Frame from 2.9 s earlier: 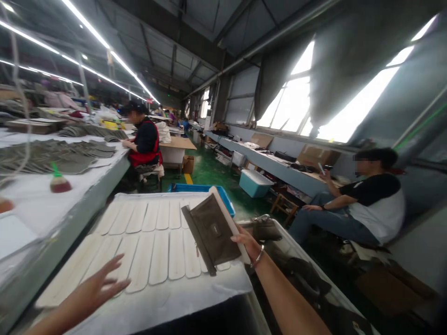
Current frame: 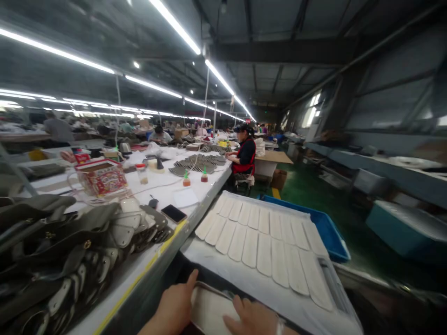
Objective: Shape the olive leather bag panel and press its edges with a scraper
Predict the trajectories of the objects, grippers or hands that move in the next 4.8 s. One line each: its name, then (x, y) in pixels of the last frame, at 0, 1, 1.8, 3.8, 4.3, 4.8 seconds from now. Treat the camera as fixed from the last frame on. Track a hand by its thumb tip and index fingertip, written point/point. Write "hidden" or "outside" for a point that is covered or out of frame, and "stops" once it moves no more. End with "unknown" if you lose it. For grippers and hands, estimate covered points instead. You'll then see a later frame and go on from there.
olive leather bag with cream base panel: (211, 310) (228, 312) (229, 314) (240, 316) (233, 320) (227, 323)
left hand: (181, 300)/(195, 270) outside/(257, 326) outside/(265, 327) (215, 301)/(212, 278) unknown

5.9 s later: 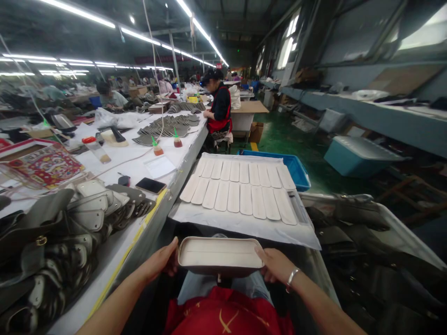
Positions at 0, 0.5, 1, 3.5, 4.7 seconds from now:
olive leather bag with cream base panel: (220, 256) (220, 258) (216, 258) (216, 258) (232, 268)
right hand: (255, 248)/(259, 265) (263, 257)/(268, 268) (263, 253)/(264, 263) (257, 254)/(259, 254) (259, 253)/(257, 259)

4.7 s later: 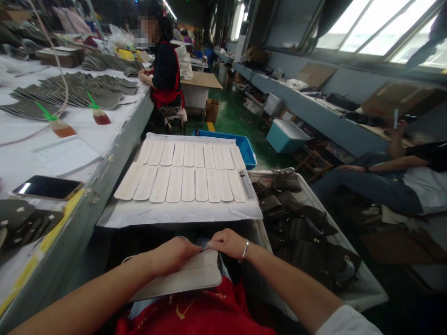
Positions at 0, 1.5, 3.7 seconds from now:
olive leather bag with cream base panel: (178, 274) (164, 276) (161, 276)
left hand: (194, 258)/(198, 263) (123, 266)/(148, 253) (192, 279)/(191, 285)
right hand: (209, 247)/(207, 252) (150, 256)/(149, 256) (206, 279)/(202, 308)

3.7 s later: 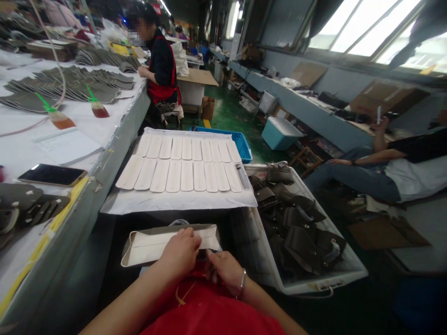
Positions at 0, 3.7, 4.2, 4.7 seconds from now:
olive leather bag with cream base panel: (168, 247) (157, 233) stops
left hand: (195, 247)/(195, 252) (61, 333)/(70, 323) outside unknown

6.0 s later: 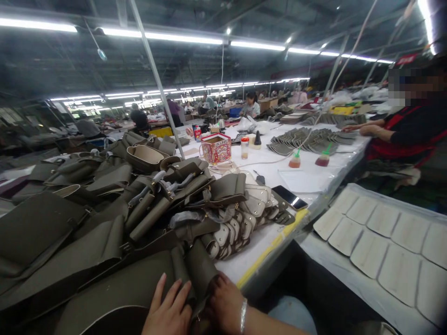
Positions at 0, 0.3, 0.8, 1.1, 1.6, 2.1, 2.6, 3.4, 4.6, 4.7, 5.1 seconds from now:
olive leather bag with cream base panel: (374, 329) (374, 329) (374, 329) (374, 329) (374, 329) outside outside outside outside outside outside
yellow plastic scraper: hidden (226, 304) outside hidden hidden hidden hidden hidden hidden hidden hidden
olive leather bag shell with wrapped strap: (122, 296) (119, 324) (213, 317) hidden hidden hidden hidden hidden hidden hidden hidden
left hand: (195, 316)/(186, 312) (209, 322)/(208, 317) unknown
right hand: (206, 319)/(207, 294) (237, 322)/(230, 304) outside unknown

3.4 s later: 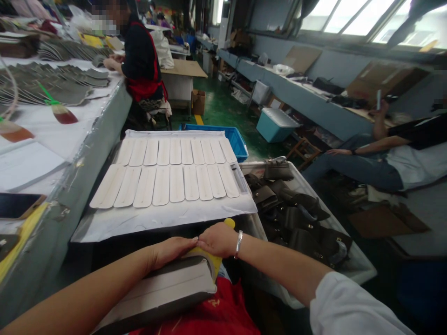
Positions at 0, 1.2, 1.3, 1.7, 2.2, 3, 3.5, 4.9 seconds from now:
olive leather bag with cream base panel: (159, 291) (162, 304) (164, 305) (159, 295) (165, 285) (145, 290) (142, 292) (139, 292)
yellow plastic scraper: (213, 251) (221, 259) (223, 262) (230, 271) (239, 276) (245, 305) (234, 296) (221, 298)
left hand: (200, 238)/(201, 254) (206, 261)/(206, 269) (208, 261)/(208, 268) (214, 266)/(212, 263) (211, 260)/(212, 260) (205, 295)/(207, 250) (198, 287)/(213, 253) (198, 321)/(206, 255)
right hand: (197, 244)/(206, 246) (202, 254)/(211, 255) (204, 255)/(213, 256) (210, 260)/(218, 260) (231, 255)/(235, 264) (235, 294)/(235, 289) (222, 300)/(223, 283) (208, 291)/(210, 282)

